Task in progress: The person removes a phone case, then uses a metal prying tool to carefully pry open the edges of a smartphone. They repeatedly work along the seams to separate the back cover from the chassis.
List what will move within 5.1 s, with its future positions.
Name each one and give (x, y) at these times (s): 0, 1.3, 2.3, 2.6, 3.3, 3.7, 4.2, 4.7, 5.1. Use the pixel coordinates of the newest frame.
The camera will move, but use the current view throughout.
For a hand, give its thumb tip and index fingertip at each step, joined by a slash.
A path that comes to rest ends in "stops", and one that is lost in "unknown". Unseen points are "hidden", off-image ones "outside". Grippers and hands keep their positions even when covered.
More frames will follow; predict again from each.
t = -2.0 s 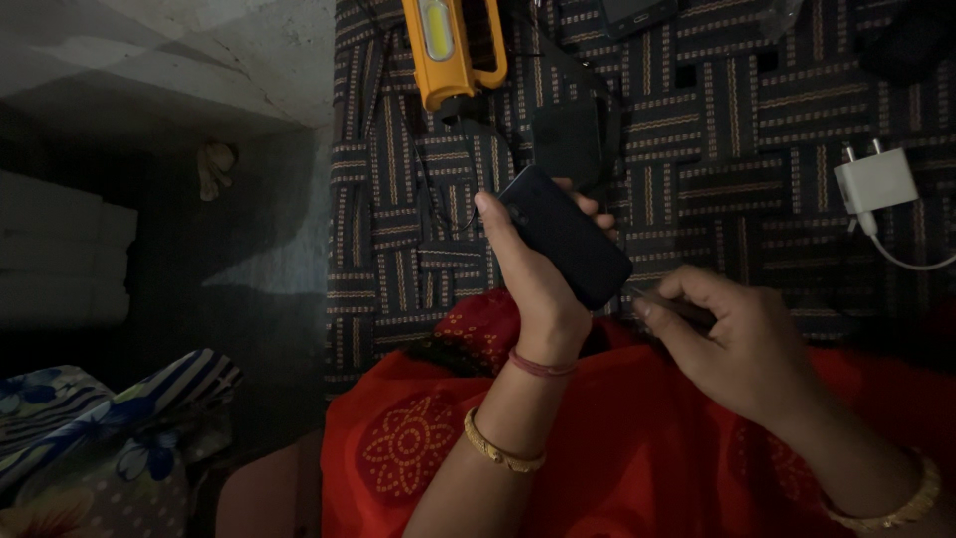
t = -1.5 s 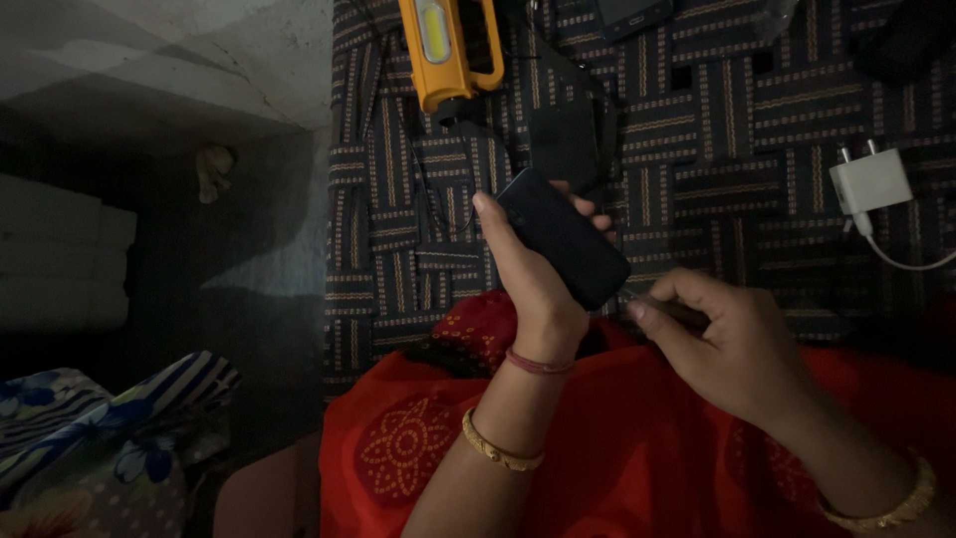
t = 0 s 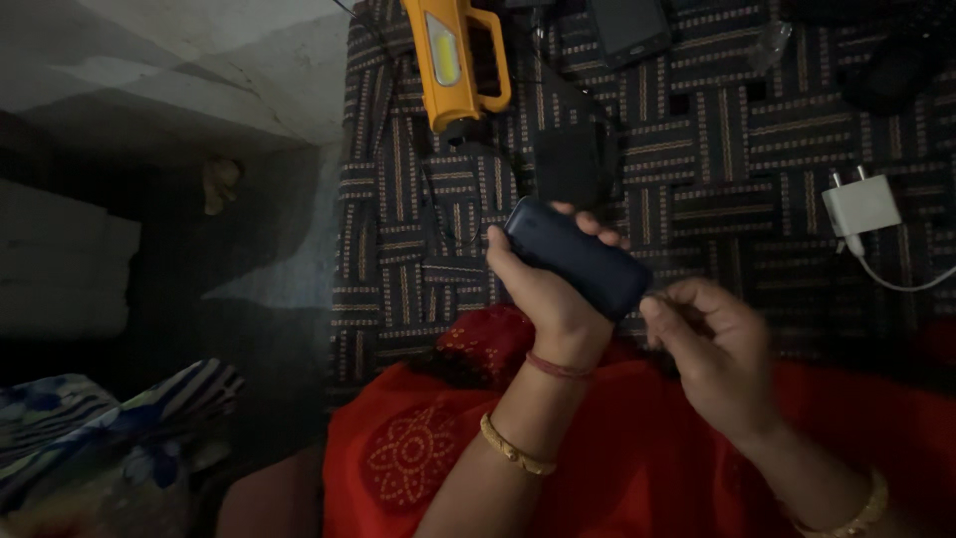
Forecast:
light blue phone with red battery: (577, 260) (584, 253) (583, 255) (593, 259) (616, 270) (621, 271) (634, 272) (639, 269) (623, 263)
dark blue phone back cover: (578, 257) (586, 250) (584, 251) (595, 254) (620, 267) (625, 267) (638, 269) (643, 266) (628, 259)
thin metal prying tool: (687, 314) (681, 313) (681, 298) (686, 296) (738, 314) (738, 328) hidden hidden hidden
left hand: (494, 230)/(566, 214) (507, 203)/(585, 204) (503, 210)/(574, 217) (515, 209)/(577, 219) (576, 203)/(622, 245) (600, 210)/(603, 223) (620, 213)/(607, 221) (623, 214)/(604, 228) (607, 211)/(605, 215)
right hand: (650, 303)/(647, 318) (656, 305)/(653, 266) (654, 297)/(635, 280) (667, 295)/(648, 299) (689, 297)/(674, 270) (689, 310)/(676, 271) (704, 306)/(685, 259) (719, 292)/(701, 250) (693, 293)/(678, 252)

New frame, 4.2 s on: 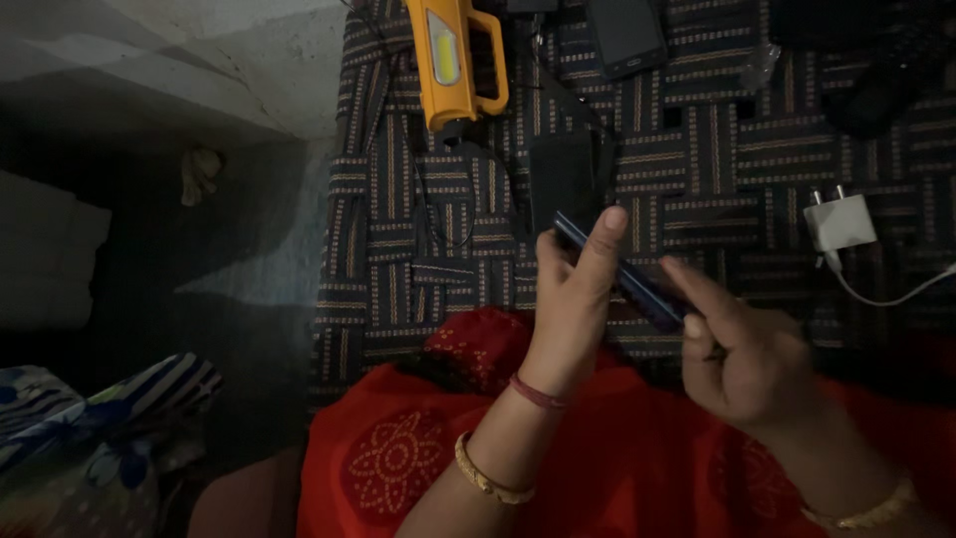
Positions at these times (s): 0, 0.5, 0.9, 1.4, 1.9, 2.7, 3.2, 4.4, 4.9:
light blue phone with red battery: (621, 273) (627, 271) (611, 265) (637, 254) (644, 263) (622, 258) (645, 259) (695, 328) (676, 311)
dark blue phone back cover: (626, 271) (631, 267) (616, 261) (640, 249) (649, 257) (632, 240) (652, 240) (720, 250) (790, 190)
thin metal prying tool: hidden hidden hidden (753, 295) hidden hidden hidden (736, 278) (736, 278)
left hand: (612, 214)/(596, 224) (614, 215)/(594, 230) (598, 212)/(594, 218) (663, 264)/(608, 196) (663, 269)/(616, 192) (626, 257)/(587, 185) (645, 276)/(644, 167) (687, 319)/(713, 292) (659, 307)/(704, 255)
right hand: (688, 309)/(671, 262) (703, 295)/(687, 254) (677, 297)/(663, 257) (699, 280)/(678, 251) (704, 279)/(702, 249) (732, 295)/(716, 270) (712, 222)/(744, 181) (785, 247)/(762, 226) (860, 199)/(833, 221)

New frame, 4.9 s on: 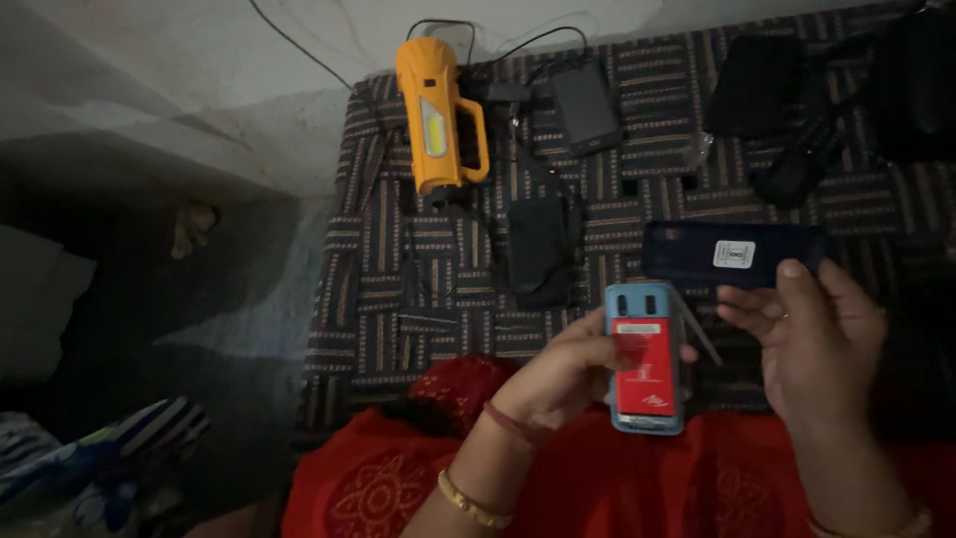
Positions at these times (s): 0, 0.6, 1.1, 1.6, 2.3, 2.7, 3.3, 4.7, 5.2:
light blue phone with red battery: (644, 359) (634, 339) (636, 338) (608, 311) (548, 290) (541, 298) (545, 328) (643, 342) (642, 347)
dark blue phone back cover: (732, 254) (749, 255) (742, 263) (654, 278) (612, 308) stops
thin metal prying tool: (696, 327) (696, 327) (696, 327) (696, 327) (696, 327) hidden hidden (822, 364) (805, 339)
left hand: (628, 354)/(665, 308) (620, 329)/(652, 296) (622, 330)/(650, 299) (534, 275)/(610, 256) (490, 259)/(550, 238) (496, 272)/(551, 262) (492, 290)/(563, 288) (601, 305)/(664, 326) (609, 311)/(655, 327)
right hand: (788, 262)/(769, 280) (788, 280)/(779, 275) (774, 280)/(768, 288) (688, 289)/(679, 286) (689, 304)/(708, 290) (707, 323)/(725, 317) (728, 313)/(744, 302) (716, 327)/(708, 333) (713, 321)/(705, 330)

